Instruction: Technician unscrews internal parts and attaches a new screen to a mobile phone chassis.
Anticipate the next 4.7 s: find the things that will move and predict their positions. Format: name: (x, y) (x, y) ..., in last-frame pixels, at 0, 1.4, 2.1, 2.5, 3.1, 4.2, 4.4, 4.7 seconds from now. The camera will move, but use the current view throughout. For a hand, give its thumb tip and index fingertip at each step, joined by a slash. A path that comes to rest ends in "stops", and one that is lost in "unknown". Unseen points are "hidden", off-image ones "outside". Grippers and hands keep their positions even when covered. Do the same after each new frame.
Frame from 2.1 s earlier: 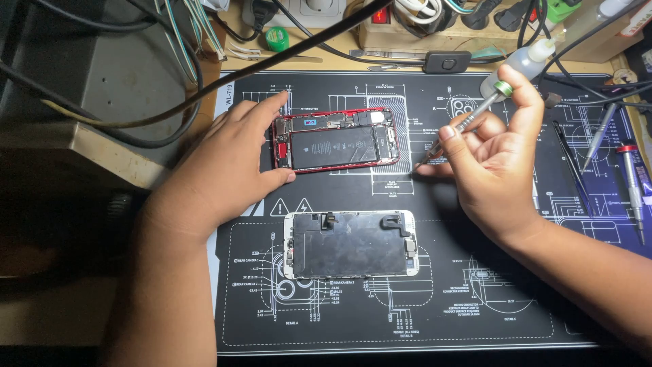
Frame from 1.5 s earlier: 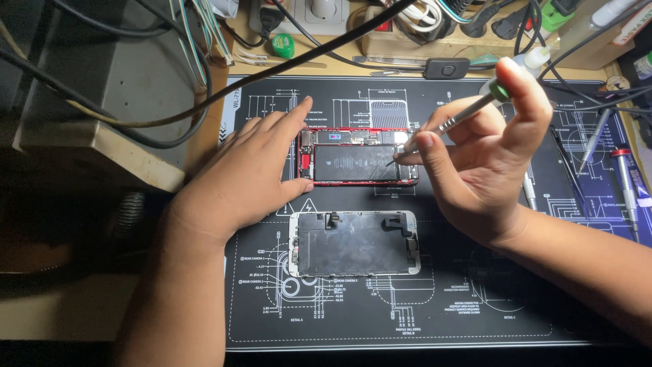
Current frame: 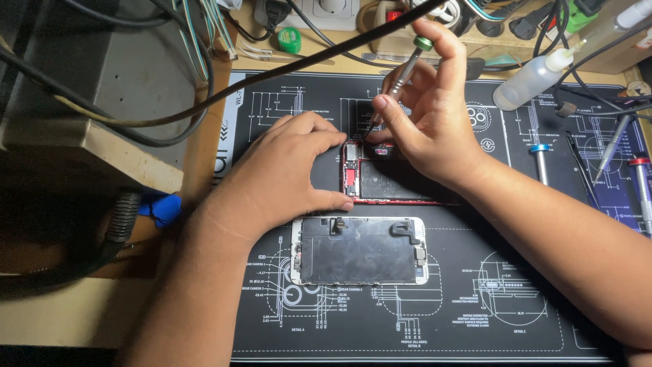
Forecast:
green-capped screwdriver: (395, 89) (395, 111) (379, 123) (380, 122) (374, 126) (372, 139) stops
left hand: (349, 208)/(346, 138) (343, 160)/(343, 153) (340, 163)/(343, 154) (342, 161)/(342, 154) (344, 162)/(345, 155) (352, 164)/(345, 158) stops
right hand: (376, 99)/(417, 27) (374, 126)/(418, 53) (362, 142)/(391, 78) (361, 140)/(391, 71) (363, 146)/(384, 77) (374, 142)/(379, 104) (365, 147)/(380, 110) (365, 147)/(378, 105)

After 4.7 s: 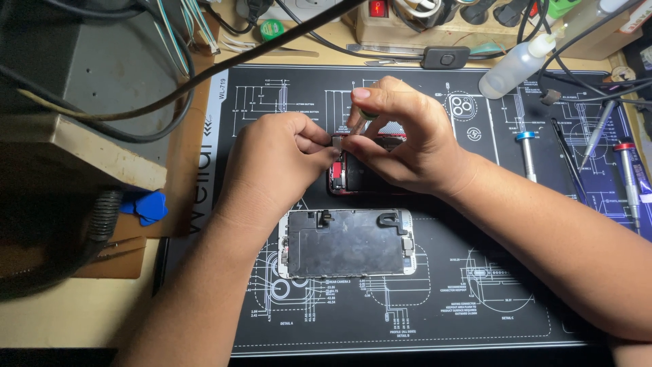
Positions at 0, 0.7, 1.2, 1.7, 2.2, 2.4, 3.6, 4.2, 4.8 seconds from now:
red phone chassis: (388, 164) (388, 164) (388, 164) (388, 164) (388, 164) (388, 164) (388, 164) (391, 165) (400, 177)
white-framed phone screen: (346, 243) (346, 243) (346, 243) (346, 243) (349, 242) (350, 243) (404, 148) (445, 101) (426, 132)
green-capped screwdriver: (356, 128) (356, 127) (488, 97) (576, 206) (581, 208) (581, 208) (581, 208) hidden hidden
left hand: (339, 155)/(332, 150) (338, 156)/(331, 149) (336, 152)/(325, 152) (337, 152)/(327, 138) (370, 280)/(365, 223) (366, 273)/(368, 230) (437, 167)/(359, 79) (364, 214)/(365, 123) (383, 223)/(350, 172)
right hand: (349, 138)/(358, 95) (355, 131)/(359, 93) (480, 110)/(496, 97) (562, 210)/(577, 196) (562, 208)/(604, 199) (558, 198)/(608, 205) (417, 222)/(418, 183) (507, 89)/(499, 89) (488, 108)/(473, 108)

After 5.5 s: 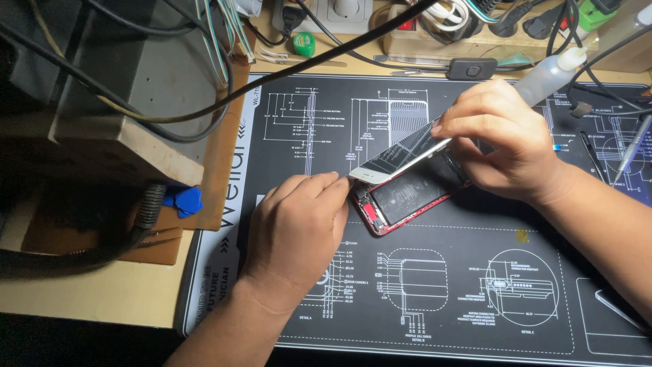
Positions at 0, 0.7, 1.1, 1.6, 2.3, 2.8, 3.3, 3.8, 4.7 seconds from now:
left hand: (335, 197)/(341, 194) (352, 200)/(362, 188) (350, 198)/(363, 195) (345, 204)/(362, 190) (351, 210)/(366, 186) (356, 206)/(367, 191) (361, 206)/(367, 188) (361, 209)/(365, 187) (358, 213)/(364, 194)
right hand: (449, 133)/(437, 133) (442, 142)/(429, 141) (441, 143)/(429, 142) (448, 137)/(432, 137) (452, 139)/(435, 132) (451, 140)/(428, 137) (441, 138)/(422, 133) stops

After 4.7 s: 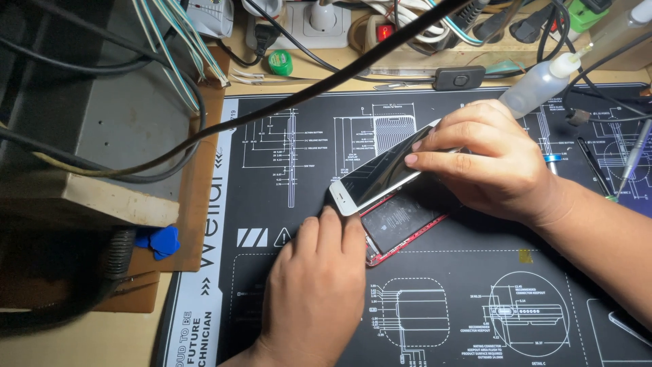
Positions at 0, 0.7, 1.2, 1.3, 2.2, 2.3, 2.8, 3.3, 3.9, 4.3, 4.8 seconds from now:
white-framed phone screen: (389, 171) (387, 181) (388, 187) (391, 187) (393, 185) (394, 184) (394, 174) (397, 166) (401, 168) (400, 172) (403, 186)
left hand: (346, 244)/(352, 222) (334, 227)/(340, 227) (327, 228)/(343, 219) (330, 228)/(346, 216) (326, 242)/(349, 220) (328, 239)/(352, 213) (343, 238)/(353, 211) (347, 242)/(351, 215) (338, 243)/(349, 243) (393, 276)/(339, 235) (363, 263)/(318, 197)
right hand: (431, 159)/(411, 158) (432, 165)/(409, 162) (435, 174)/(415, 165) (439, 173)/(418, 165) (437, 173)/(416, 167) (442, 171)/(419, 166) (443, 162)/(422, 157) (445, 161)/(423, 156) (449, 161)/(427, 159) (452, 164)/(428, 160) (452, 179)/(430, 169)

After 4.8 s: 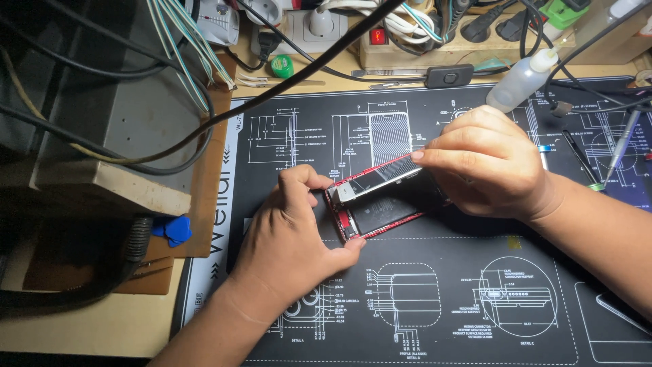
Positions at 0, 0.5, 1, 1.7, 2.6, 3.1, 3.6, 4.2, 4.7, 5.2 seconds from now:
red phone chassis: (389, 197) (393, 200) (393, 200) (392, 203) (389, 211) stops
white-framed phone screen: (392, 173) (397, 164) (409, 153) (402, 146) (396, 150) (398, 158) (405, 163) (412, 165) stops
left hand: (360, 248)/(317, 186) (385, 201)/(380, 153) (369, 174)/(387, 159) (368, 170)/(370, 158) (364, 169)/(371, 151) (355, 172)/(372, 160) (346, 181)/(366, 170) (407, 192)/(385, 167) (398, 174)/(384, 168) (392, 169)/(387, 168)
right hand: (436, 166)/(417, 157) (426, 161)/(414, 155) (498, 120)/(487, 129) (452, 227)/(434, 158) (436, 195)/(419, 180) (429, 192)/(409, 180) (435, 175)/(438, 130) (445, 171)/(442, 141) (458, 171)/(495, 117) (427, 205)/(411, 183)

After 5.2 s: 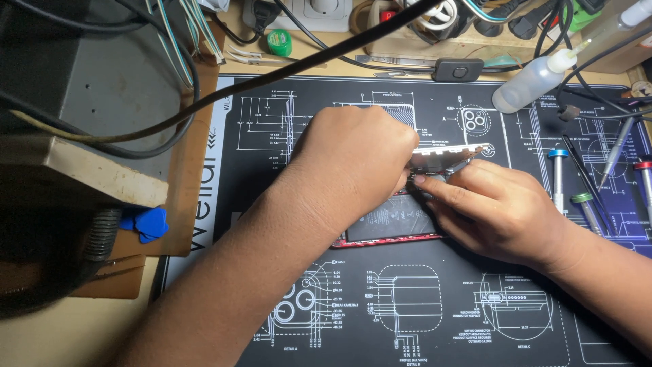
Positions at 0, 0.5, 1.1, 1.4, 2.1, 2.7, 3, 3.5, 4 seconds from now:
left hand: (396, 163)/(389, 162) (391, 162)/(392, 164) (394, 162)/(396, 163) (390, 158)/(396, 163) (392, 160)/(394, 162) (399, 167)/(390, 161) (397, 166)/(386, 161) (383, 173)/(381, 160) (364, 172)/(366, 170)

